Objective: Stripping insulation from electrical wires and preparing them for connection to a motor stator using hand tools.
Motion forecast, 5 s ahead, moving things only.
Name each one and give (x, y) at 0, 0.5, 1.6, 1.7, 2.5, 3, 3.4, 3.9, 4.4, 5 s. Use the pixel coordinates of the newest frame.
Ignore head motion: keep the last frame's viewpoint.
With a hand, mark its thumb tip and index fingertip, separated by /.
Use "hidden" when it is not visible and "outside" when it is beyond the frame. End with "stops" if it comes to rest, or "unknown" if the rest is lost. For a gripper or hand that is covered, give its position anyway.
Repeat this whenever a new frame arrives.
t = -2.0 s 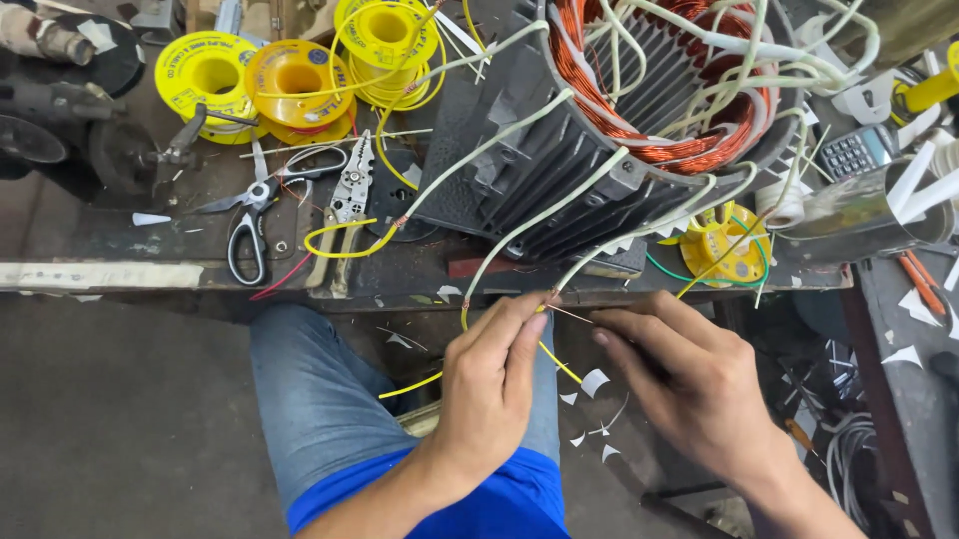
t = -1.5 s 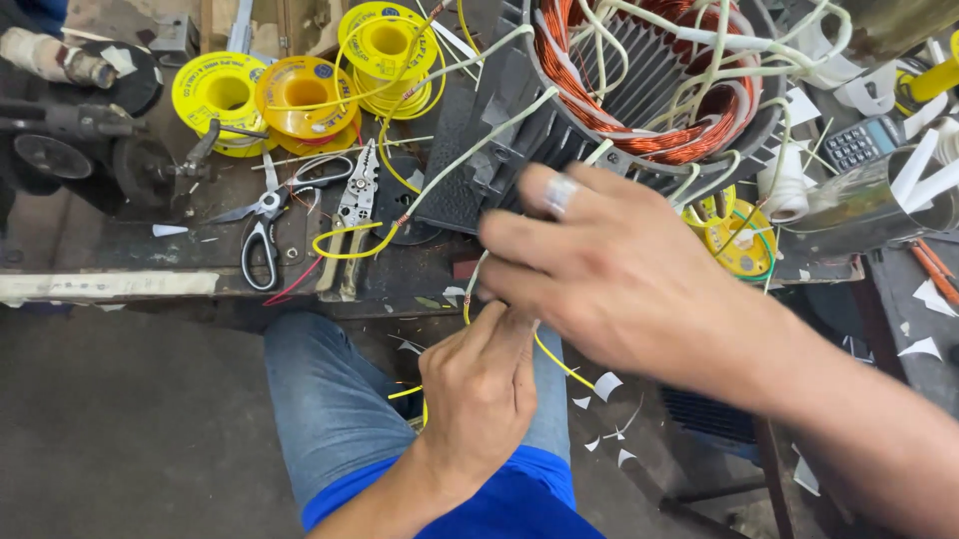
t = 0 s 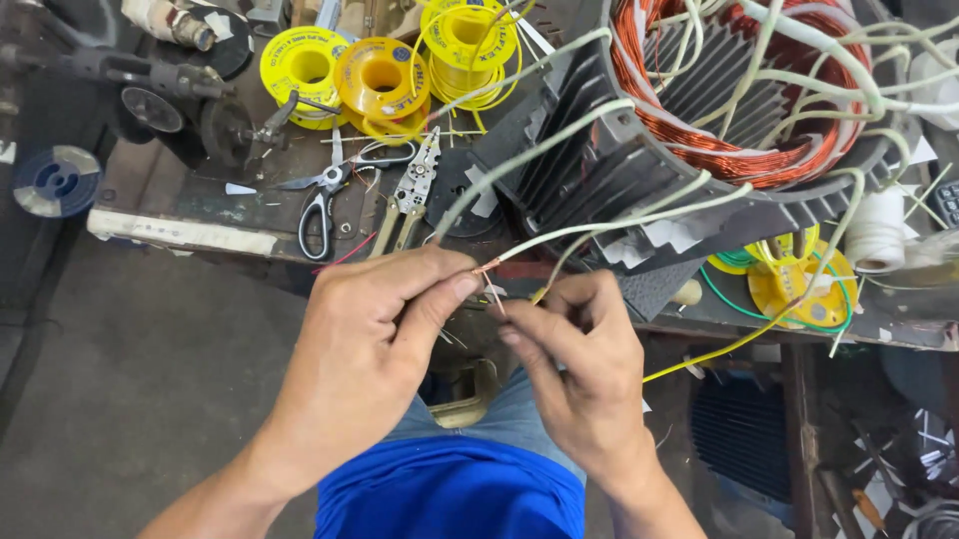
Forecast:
white-sleeved lead spliced to yellow wire: (482, 269) (452, 289) (456, 290) (465, 286) (465, 278) (461, 292) (457, 297) (469, 280) (474, 296) (476, 292)
left hand: (471, 275)/(488, 284) (413, 333)/(458, 295) (430, 304)/(441, 317) (438, 297)/(445, 306) (452, 292)/(469, 288) (447, 303)/(466, 311) (448, 306)/(461, 310) (459, 294)/(477, 293) (455, 302)/(470, 318) (448, 315)/(466, 309)
right hand: (511, 330)/(502, 307) (411, 316)/(473, 302) (457, 304)/(454, 297) (502, 359)/(497, 344) (581, 292)/(581, 265) (466, 316)/(469, 328) (446, 315)/(458, 310) (650, 352)/(611, 290) (455, 281)/(438, 277) (411, 245)/(444, 216)

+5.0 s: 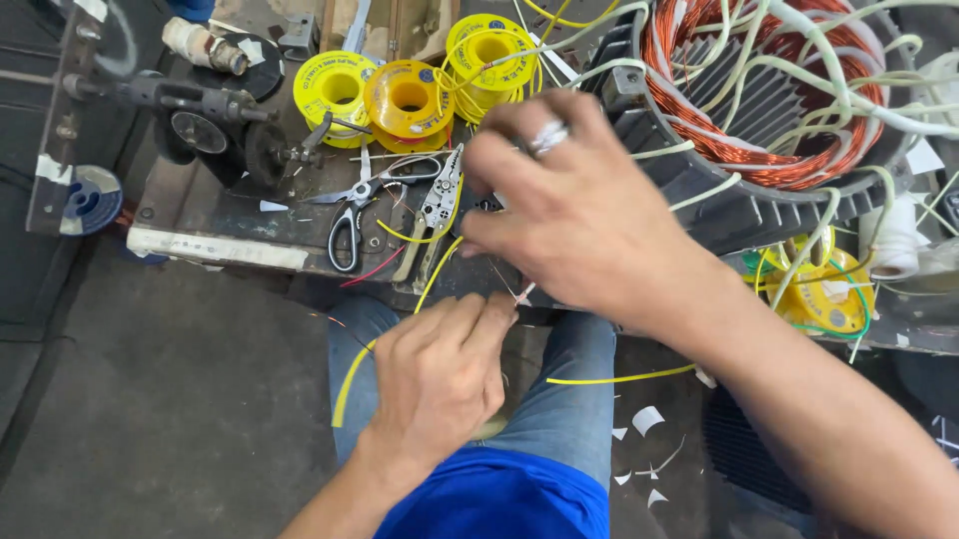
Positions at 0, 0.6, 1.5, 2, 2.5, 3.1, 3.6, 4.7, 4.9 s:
white-sleeved lead spliced to yellow wire: (521, 298) (531, 314) (519, 302) (529, 312) (519, 291) (535, 319) (541, 320) (537, 316) (537, 313)
left hand: (493, 321)/(510, 315) (522, 324)/(542, 332) (503, 313)/(512, 306) (531, 325)/(545, 327) (508, 296)/(518, 293) (524, 335)/(531, 331) (531, 335)/(544, 349) (524, 326)/(529, 317) (517, 320)/(541, 312)
right hand: (461, 255)/(494, 228) (507, 312)/(495, 240) (453, 245)/(496, 234) (514, 284)/(514, 226) (569, 375)/(576, 362) (469, 235)/(501, 227) (521, 305)/(515, 251) (461, 262)/(508, 245) (698, 322)/(691, 234)

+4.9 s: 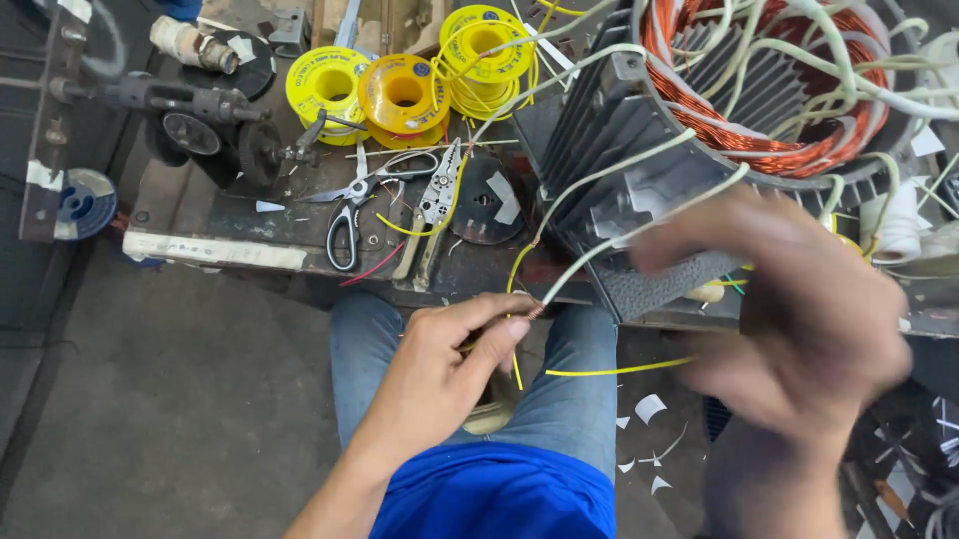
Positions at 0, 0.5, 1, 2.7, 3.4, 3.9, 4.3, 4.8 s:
white-sleeved lead spliced to yellow wire: (538, 310) (531, 312) (531, 312) (577, 356) (607, 360) (600, 351) (605, 324) (591, 322)
diagonal cutters with brown handles: hidden hidden hidden (581, 467) (610, 443) (632, 421) (637, 432) (870, 263)
left hand: (518, 320)/(542, 310) (351, 204)/(346, 188) (415, 263)/(405, 260) (567, 364)/(605, 356) (585, 381)/(623, 362) (581, 360)/(617, 347) (583, 338)/(608, 321) (570, 332)/(569, 338)
right hand: (703, 322)/(695, 233) (498, 467)/(486, 457) (487, 447)/(474, 435) (607, 494)/(563, 535) (617, 510)/(583, 527) (621, 474)/(610, 498) (658, 482)/(644, 507) (833, 289)/(830, 309)

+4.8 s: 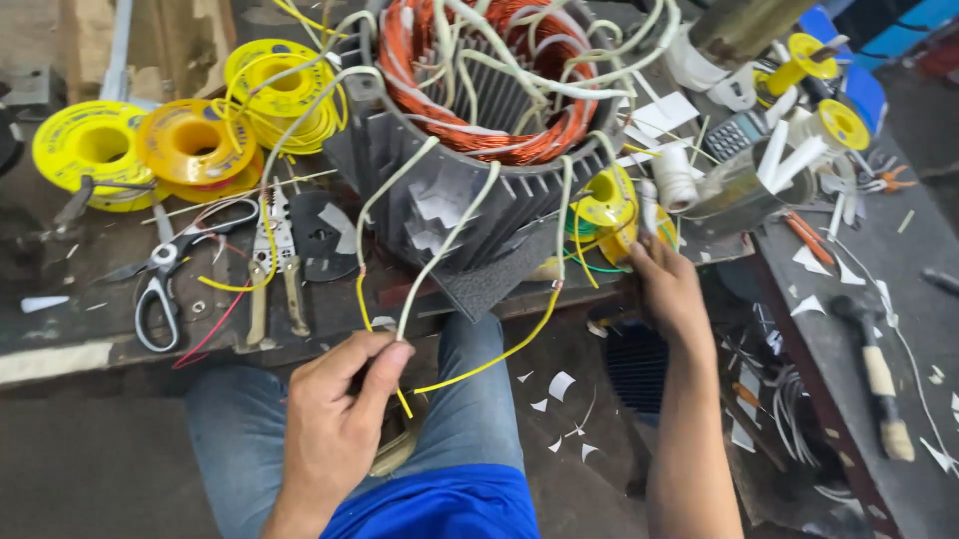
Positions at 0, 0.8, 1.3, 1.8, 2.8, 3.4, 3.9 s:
white-sleeved lead spliced to yellow wire: (399, 341) (383, 351) (383, 351) (383, 351) (383, 351) (348, 375) (333, 369)
wire stripper with beige handles: (274, 255) (274, 255) (311, 330) (303, 420) (461, 481) (488, 402) (471, 393)
diagonal cutters with brown handles: (649, 222) (598, 212) stops
left hand: (400, 352)/(406, 358) (311, 315)/(297, 307) (304, 407)/(314, 395) (326, 526)/(321, 490) (381, 378)/(402, 342) (364, 378)/(377, 365) (354, 376)/(368, 359)
right hand: (636, 248)/(638, 265) (581, 312)/(589, 303) (415, 504)/(404, 486) outside/(326, 400) outside/(431, 449) (505, 440)/(484, 364) (484, 421)/(454, 351)

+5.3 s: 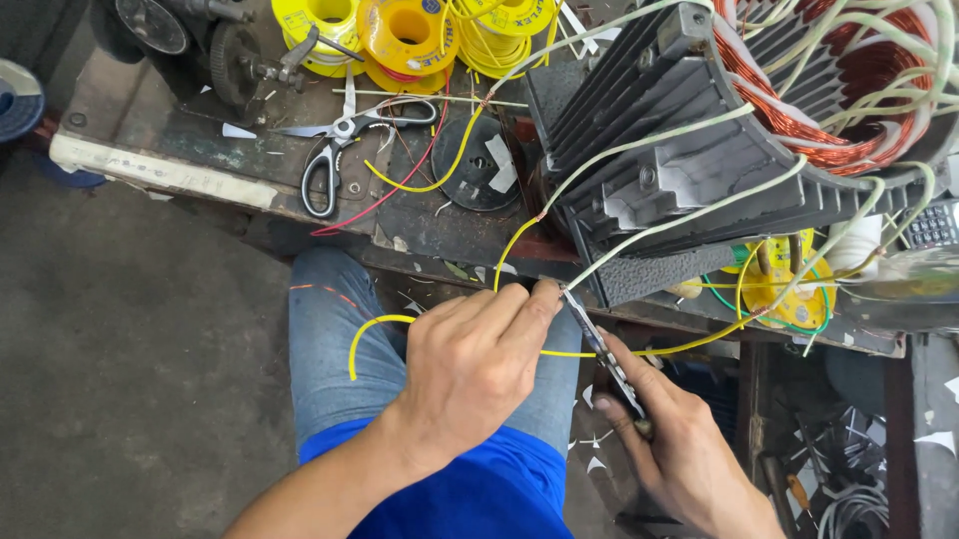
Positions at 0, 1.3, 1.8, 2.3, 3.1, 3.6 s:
white-sleeved lead spliced to yellow wire: (563, 290) (627, 313) (641, 321) (678, 343) (734, 338) (748, 332)
wire stripper with beige handles: (613, 370) (812, 281) (815, 236) (843, 246) stops
left hand: (554, 294)/(551, 290) (573, 318)/(576, 316) (602, 330)/(606, 335) (635, 346)/(635, 347) (705, 368)/(690, 364) (716, 372)/(698, 370)
right hand: (602, 405)/(605, 331) (767, 309)/(811, 276) (772, 233)/(801, 233) (771, 419)/(796, 403) (667, 424)/(647, 425) (700, 461)/(646, 440)

